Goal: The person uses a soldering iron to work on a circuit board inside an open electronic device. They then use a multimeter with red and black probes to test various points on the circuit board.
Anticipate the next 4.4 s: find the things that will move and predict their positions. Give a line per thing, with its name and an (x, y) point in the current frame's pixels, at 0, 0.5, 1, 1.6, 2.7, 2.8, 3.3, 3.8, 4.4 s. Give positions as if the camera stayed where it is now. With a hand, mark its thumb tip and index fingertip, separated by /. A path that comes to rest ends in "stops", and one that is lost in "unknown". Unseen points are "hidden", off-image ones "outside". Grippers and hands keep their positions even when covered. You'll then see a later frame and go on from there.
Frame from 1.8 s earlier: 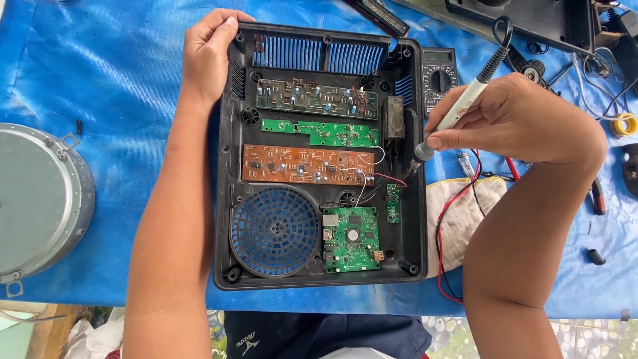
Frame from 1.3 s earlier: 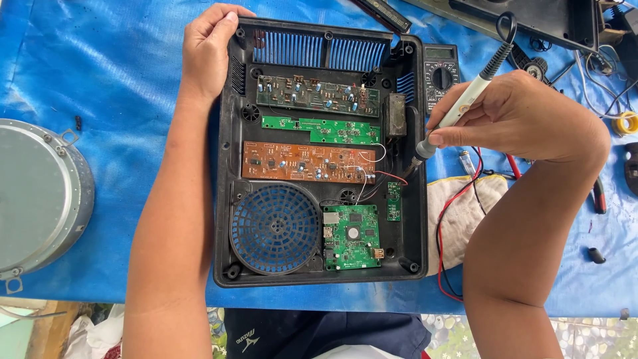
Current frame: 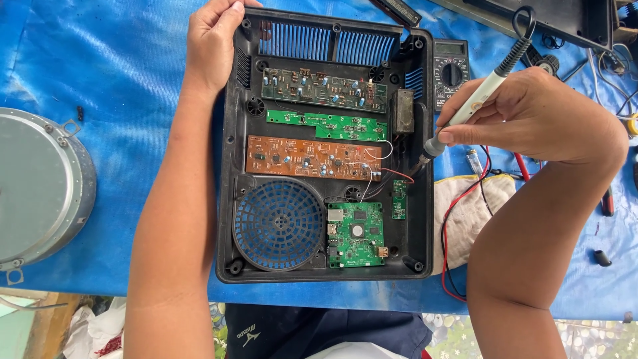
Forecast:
white-handled soldering iron: (474, 102) (480, 102) (440, 80) (332, 124) (313, 135) (310, 136) (305, 139) stops
left hand: (239, 5)/(262, 9) (239, 5)/(262, 11) (241, 5)/(221, 35) (241, 8)/(216, 38) (242, 7)/(213, 34) (243, 8)/(213, 36) (238, 5)/(261, 11) (241, 6)/(262, 10) (246, 8)/(265, 8)
right hand: (450, 143)/(462, 151) (457, 137)/(455, 140) (412, 93)/(412, 87) (312, 146)/(322, 144) (290, 168)/(282, 125) (290, 169)/(279, 129) (288, 174)/(276, 133) (290, 171)/(280, 133) (295, 166)/(277, 129)

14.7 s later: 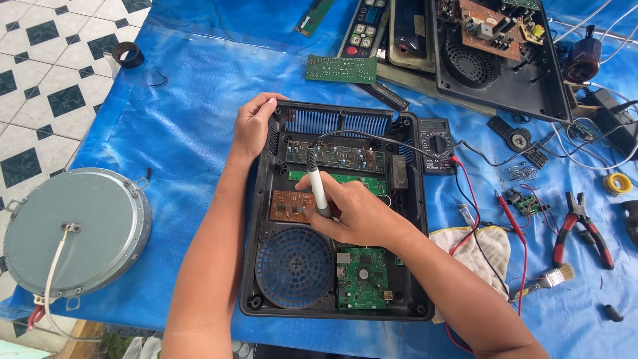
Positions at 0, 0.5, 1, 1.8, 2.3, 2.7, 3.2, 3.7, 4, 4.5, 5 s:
white-handled soldering iron: (318, 189) (317, 191) (317, 190) (317, 191) (317, 190) (317, 191) (317, 191) (317, 190) (317, 190) (325, 187) (437, 116)
right hand: (312, 211)/(297, 184) (310, 212)/(297, 185) (310, 211)/(297, 184) (311, 211)/(296, 184) (311, 211)/(296, 185) (310, 212)/(297, 185) (310, 212)/(297, 185) (310, 212)/(297, 185) (310, 212)/(297, 185) (316, 208)/(301, 182) (398, 130)/(407, 103)

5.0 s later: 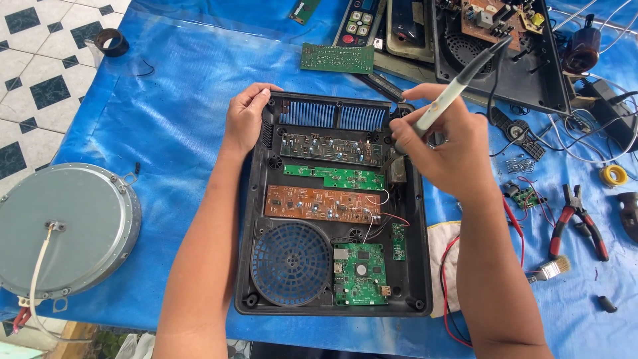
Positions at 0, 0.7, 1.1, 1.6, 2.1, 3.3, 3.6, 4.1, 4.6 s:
white-handled soldering iron: (439, 108) (419, 112) (412, 115) (415, 114) (414, 115) (593, 130) (591, 137) (556, 175) (556, 175)
right hand: (398, 123)/(407, 94) (389, 132)/(395, 108) (384, 135)/(388, 113) (386, 133)/(390, 111) (386, 133)/(391, 110) (566, 129)/(583, 135) (569, 136)/(607, 140) (522, 120)/(534, 103) (490, 140)/(485, 118)

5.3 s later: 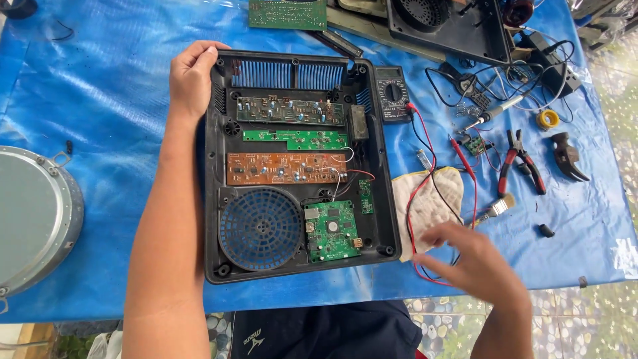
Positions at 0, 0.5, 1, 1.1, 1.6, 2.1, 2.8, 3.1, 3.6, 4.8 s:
red multimeter probe with lead: (462, 157) (462, 157) (463, 152) (463, 151) (461, 143) (472, 164) (522, 152) (548, 140) (610, 133) (329, 173)
black multimeter probe with lead: (446, 168) (446, 168) (447, 168) (446, 168) (496, 186) (522, 163) (537, 165) (563, 158) outside (374, 177)
left hand: (212, 51)/(229, 52) (209, 46)/(213, 39) (447, 190)/(424, 168) (449, 187)/(433, 167) (473, 174)/(442, 173) (422, 107)/(391, 107) (407, 86)/(379, 87) (449, 120)/(416, 121) (421, 132)/(406, 121) (346, 193)/(358, 183)
right hand: (416, 263)/(421, 245) (447, 251)/(445, 241) (465, 188)/(463, 183) (463, 188)/(461, 181) (468, 170)/(466, 163) (502, 157)/(498, 152) (563, 136)/(564, 135) (619, 118)/(599, 126) outside/(634, 141) (395, 195)/(403, 189)

